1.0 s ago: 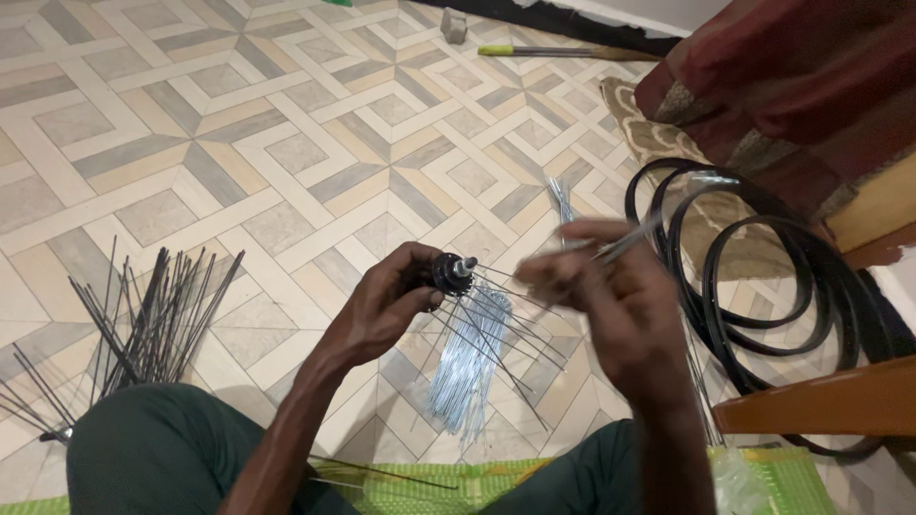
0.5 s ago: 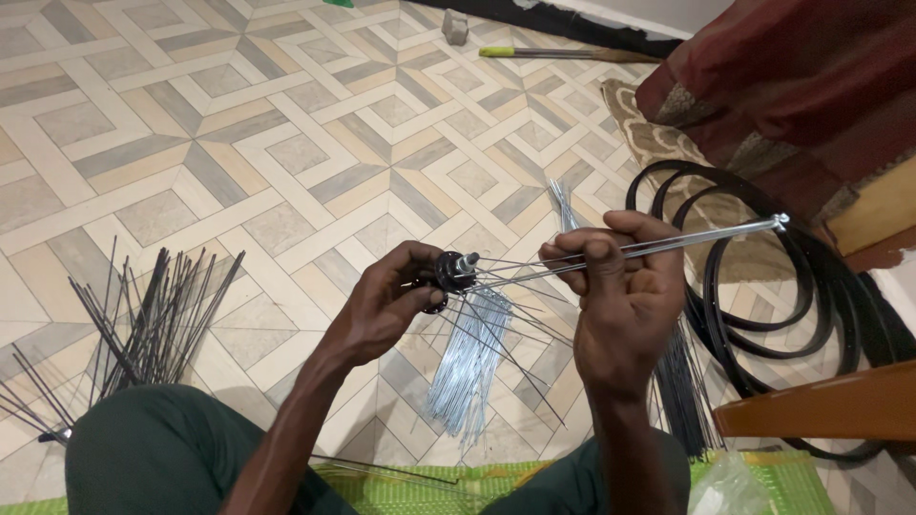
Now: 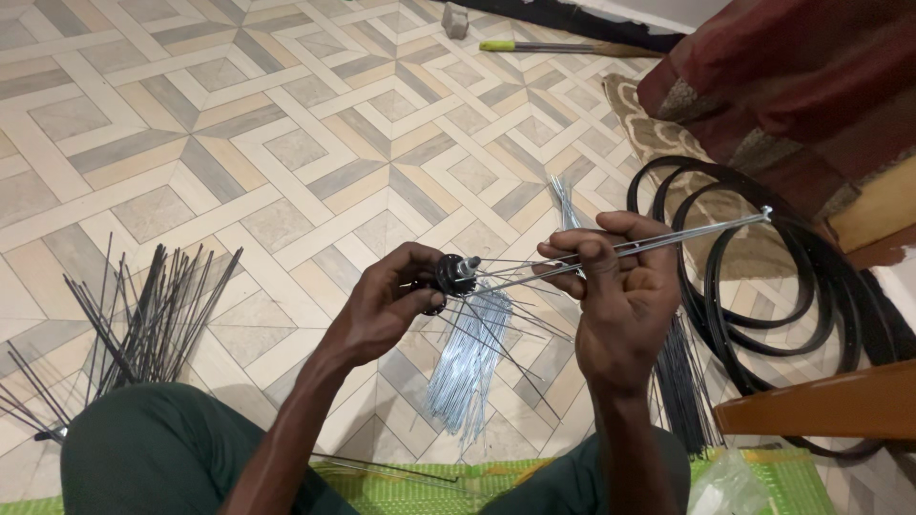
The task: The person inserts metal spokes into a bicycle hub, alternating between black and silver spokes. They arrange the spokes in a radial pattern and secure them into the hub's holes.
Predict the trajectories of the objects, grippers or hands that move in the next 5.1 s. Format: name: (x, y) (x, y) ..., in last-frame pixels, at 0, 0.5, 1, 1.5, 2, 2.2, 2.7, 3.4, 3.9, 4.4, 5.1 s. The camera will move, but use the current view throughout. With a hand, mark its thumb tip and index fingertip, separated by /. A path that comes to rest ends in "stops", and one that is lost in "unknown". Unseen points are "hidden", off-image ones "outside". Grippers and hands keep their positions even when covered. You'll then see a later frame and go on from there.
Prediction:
small bunch of silver spokes: (630, 248) (635, 250) (550, 300) (600, 273) (578, 283) (575, 279) (568, 275) (528, 291) (547, 277) (544, 275) (551, 266)
right hand: (597, 238)/(603, 219) (596, 243)/(603, 224) (530, 283)/(523, 276) (563, 272)/(577, 245) (549, 278)/(567, 253) (547, 275)/(563, 252) (545, 267)/(559, 254) (501, 287)/(505, 284) (533, 279)/(536, 273) (528, 277)/(530, 272) (536, 274)/(537, 264)

